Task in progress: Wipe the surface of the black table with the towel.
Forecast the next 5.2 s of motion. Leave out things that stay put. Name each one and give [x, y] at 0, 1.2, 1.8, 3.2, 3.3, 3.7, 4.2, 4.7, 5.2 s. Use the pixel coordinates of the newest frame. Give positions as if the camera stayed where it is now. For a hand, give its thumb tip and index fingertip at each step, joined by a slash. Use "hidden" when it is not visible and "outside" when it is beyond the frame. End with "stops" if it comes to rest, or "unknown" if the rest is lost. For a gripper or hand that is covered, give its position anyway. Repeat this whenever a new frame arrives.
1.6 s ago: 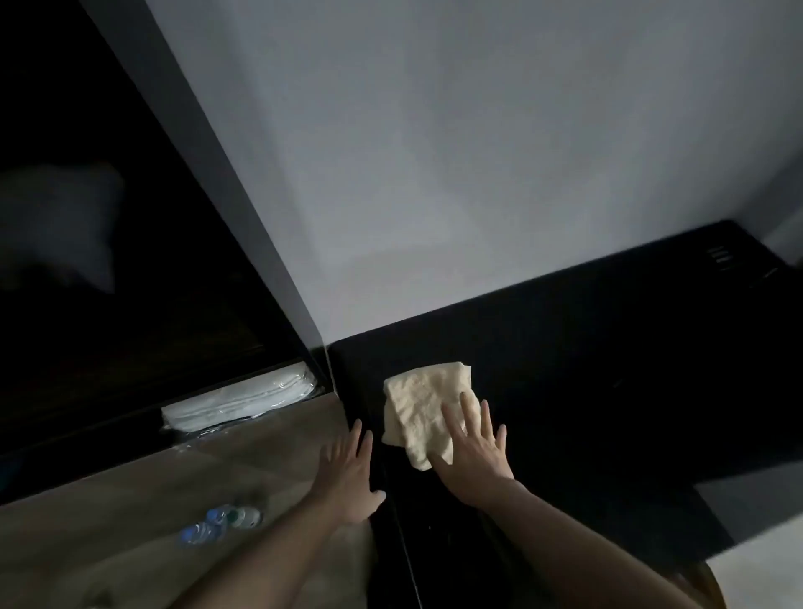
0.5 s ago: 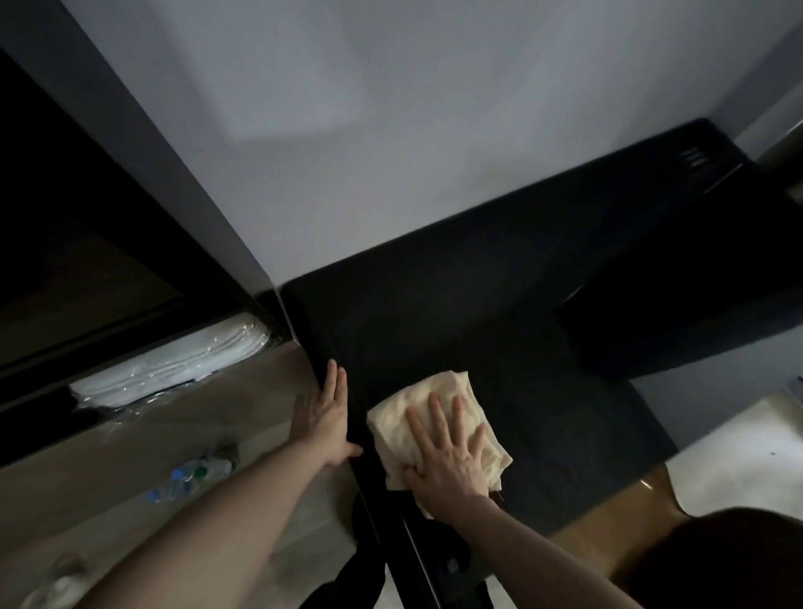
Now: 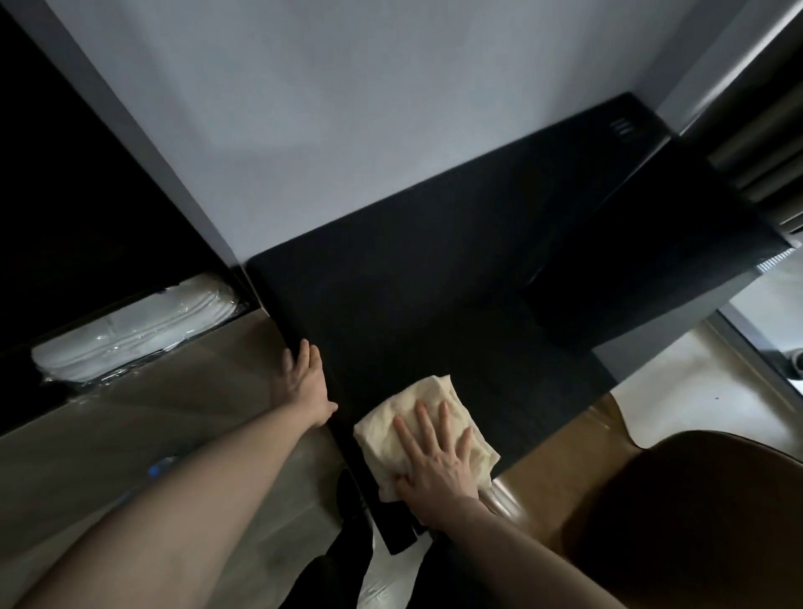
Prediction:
pale yellow folded towel: [424, 438] [513, 431] [574, 398] [665, 326] [685, 311] [753, 256] [766, 240] [769, 232] [746, 247]
left hand: [336, 402]/[309, 342] [423, 477]/[387, 409] [423, 476]/[390, 407] [585, 363]/[541, 329] [608, 352]/[555, 315] [673, 318]/[571, 295] [677, 317]/[582, 291] [672, 319]/[584, 290] [670, 319]/[583, 288]
right hand: [400, 475]/[398, 415] [469, 461]/[484, 408] [540, 428]/[546, 378] [630, 346]/[636, 309] [651, 329]/[656, 295] [717, 265]/[726, 239] [726, 247]/[739, 221] [730, 240]/[737, 215] [704, 264]/[709, 232]

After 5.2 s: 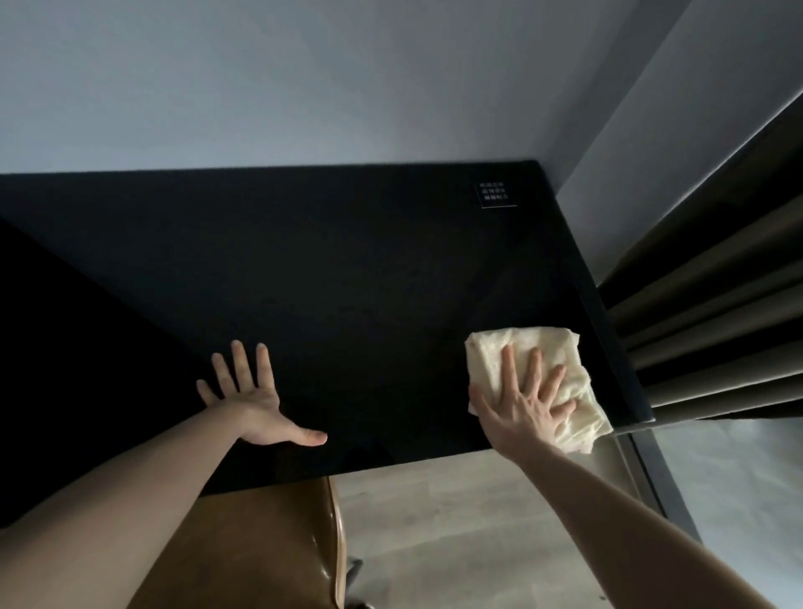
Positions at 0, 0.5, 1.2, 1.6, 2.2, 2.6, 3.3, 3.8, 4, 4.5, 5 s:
pale yellow folded towel: [532, 385] [508, 391] [273, 431] [284, 426] [140, 425] outside outside outside [95, 410] [107, 404] [96, 412]
left hand: [332, 434]/[253, 344] [321, 442]/[256, 347] outside outside outside outside outside outside outside outside outside
right hand: [471, 386]/[508, 348] [451, 386]/[488, 351] [236, 423]/[298, 381] [241, 418]/[312, 390] [94, 394]/[183, 389] outside/[23, 379] outside/[7, 376] outside/[27, 392] [50, 420]/[129, 376] [60, 417]/[142, 372] [31, 416]/[112, 373]

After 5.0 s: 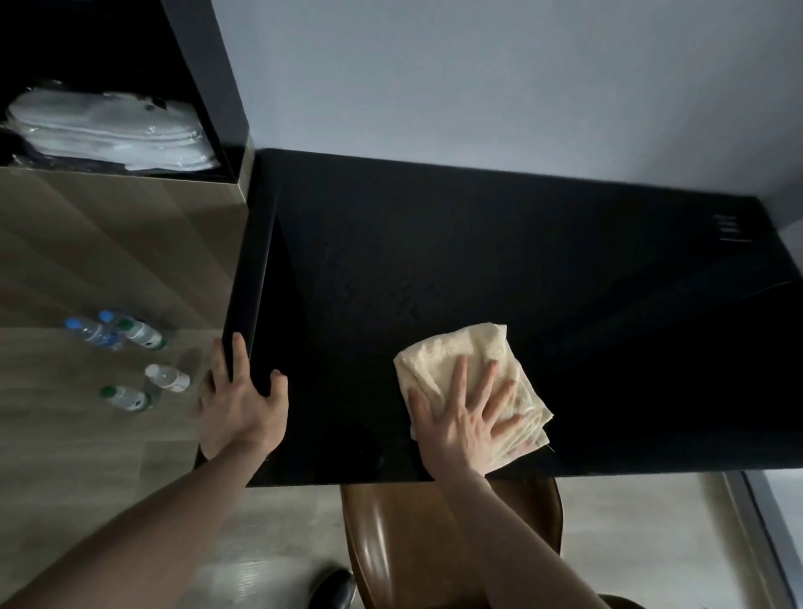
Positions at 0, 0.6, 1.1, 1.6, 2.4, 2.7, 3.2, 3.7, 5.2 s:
pale yellow folded towel: [469, 392] [541, 398] [686, 403] outside outside outside outside [793, 378] [586, 398]
left hand: [276, 369]/[234, 335] [437, 399]/[427, 356] [599, 407]/[564, 361] [659, 402]/[622, 353] [653, 402]/[617, 357] [646, 402]/[614, 357] [647, 402]/[613, 357] [659, 402]/[625, 353] [328, 387]/[294, 346]
right hand: [417, 388]/[465, 358] [496, 405]/[531, 369] [649, 412]/[671, 375] [782, 402]/[800, 377] [780, 390]/outside [794, 359]/outside [766, 379]/[790, 358] [750, 369]/[773, 351] [543, 404]/[568, 370]

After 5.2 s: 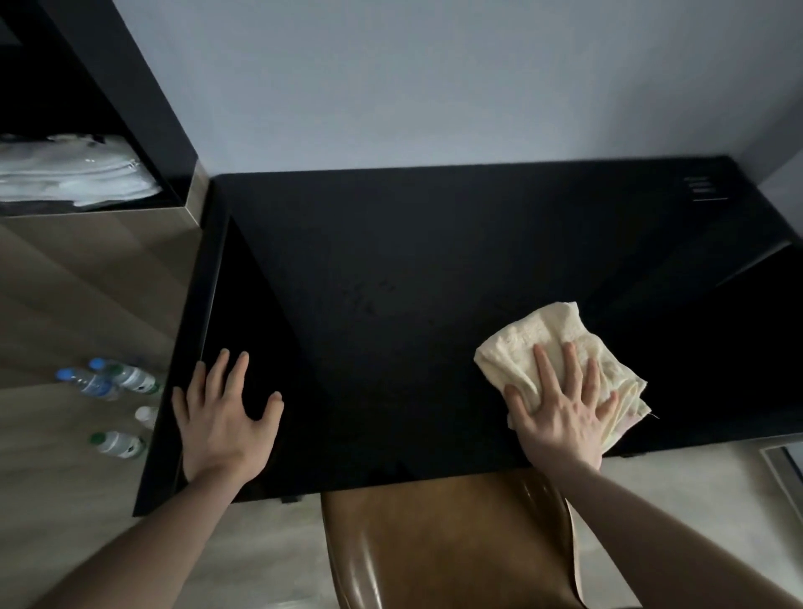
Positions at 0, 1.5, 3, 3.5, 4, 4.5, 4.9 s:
pale yellow folded towel: [560, 375] [390, 386] [379, 358] [335, 359] [418, 356] [655, 358] [697, 364]
left hand: [277, 393]/[244, 356] [199, 356]/[179, 323] [190, 355]/[180, 320] [190, 354]/[179, 320] [246, 363]/[242, 332] [549, 382]/[509, 338] [551, 377]/[510, 336]
right hand: [513, 387]/[539, 349] [338, 372]/[397, 334] [333, 369]/[373, 324] [273, 370]/[316, 319] [370, 374]/[401, 322] [614, 368]/[637, 326] [648, 356]/[677, 326]

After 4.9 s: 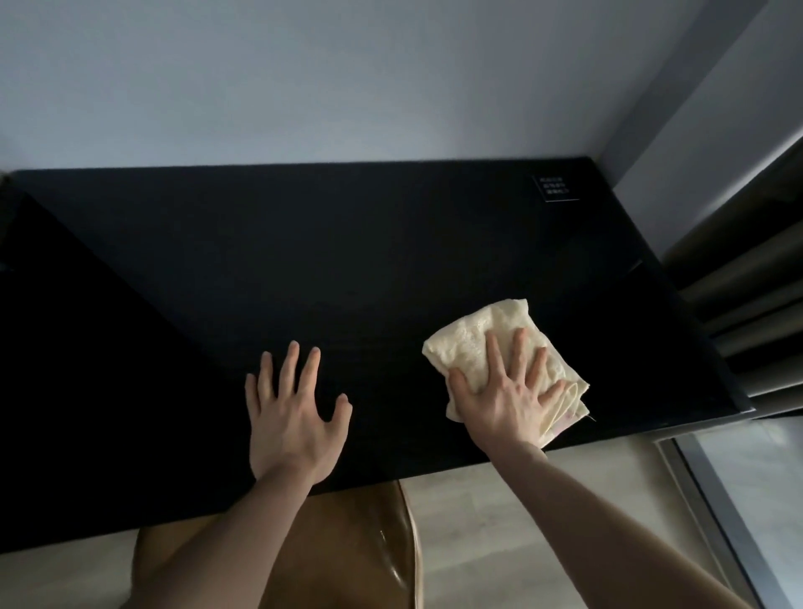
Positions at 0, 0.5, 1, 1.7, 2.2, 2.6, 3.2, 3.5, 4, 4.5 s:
pale yellow folded towel: [504, 372] [511, 366] [630, 315] [606, 316] [582, 307] [473, 330] [464, 334] [462, 335] [332, 371] [36, 388]
left hand: [344, 393]/[314, 349] [343, 396]/[314, 350] [340, 395]/[312, 352] [338, 395]/[308, 352] [337, 397]/[309, 354] [342, 392]/[311, 347] [340, 394]/[312, 348] [341, 392]/[310, 344] [76, 407]/[96, 356] outside
right hand: [456, 365]/[494, 331] [463, 368]/[496, 331] [589, 315]/[611, 289] [560, 315]/[586, 288] [535, 301]/[563, 277] [424, 336]/[452, 299] [416, 338]/[447, 301] [415, 337]/[448, 301] [287, 361]/[337, 331] outside/[46, 339]

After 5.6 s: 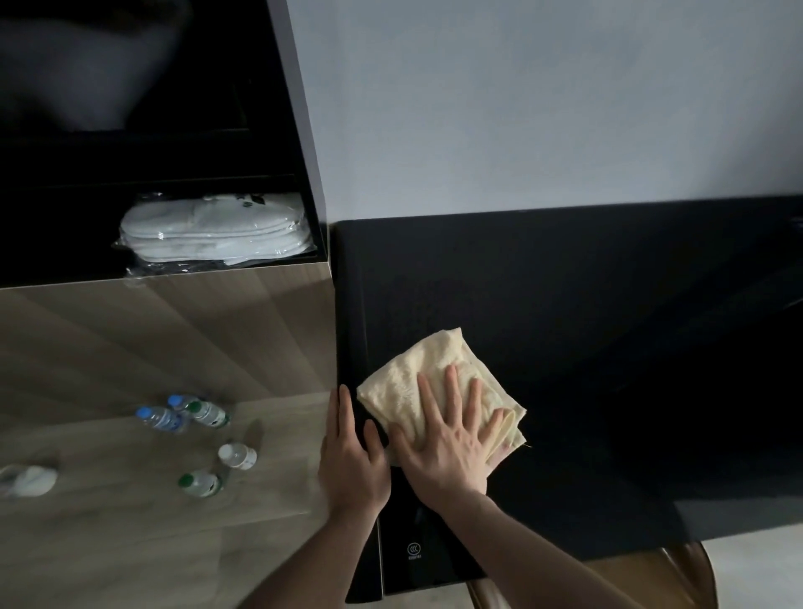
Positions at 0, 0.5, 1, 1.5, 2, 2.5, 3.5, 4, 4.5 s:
pale yellow folded towel: [440, 403] [446, 414] [446, 398] [485, 407] [504, 409] [525, 397] [746, 386] [786, 377] outside
left hand: [368, 422]/[344, 392] [441, 451]/[399, 384] [507, 436]/[466, 358] [552, 418]/[488, 368] [564, 415]/[509, 374] [586, 404]/[529, 363] outside/[719, 359] outside/[756, 348] outside
right hand: [395, 422]/[424, 370] [522, 460]/[542, 420] [545, 468]/[559, 421] [654, 480]/[655, 431] [717, 463]/[714, 414] [716, 464]/[710, 418] outside outside outside

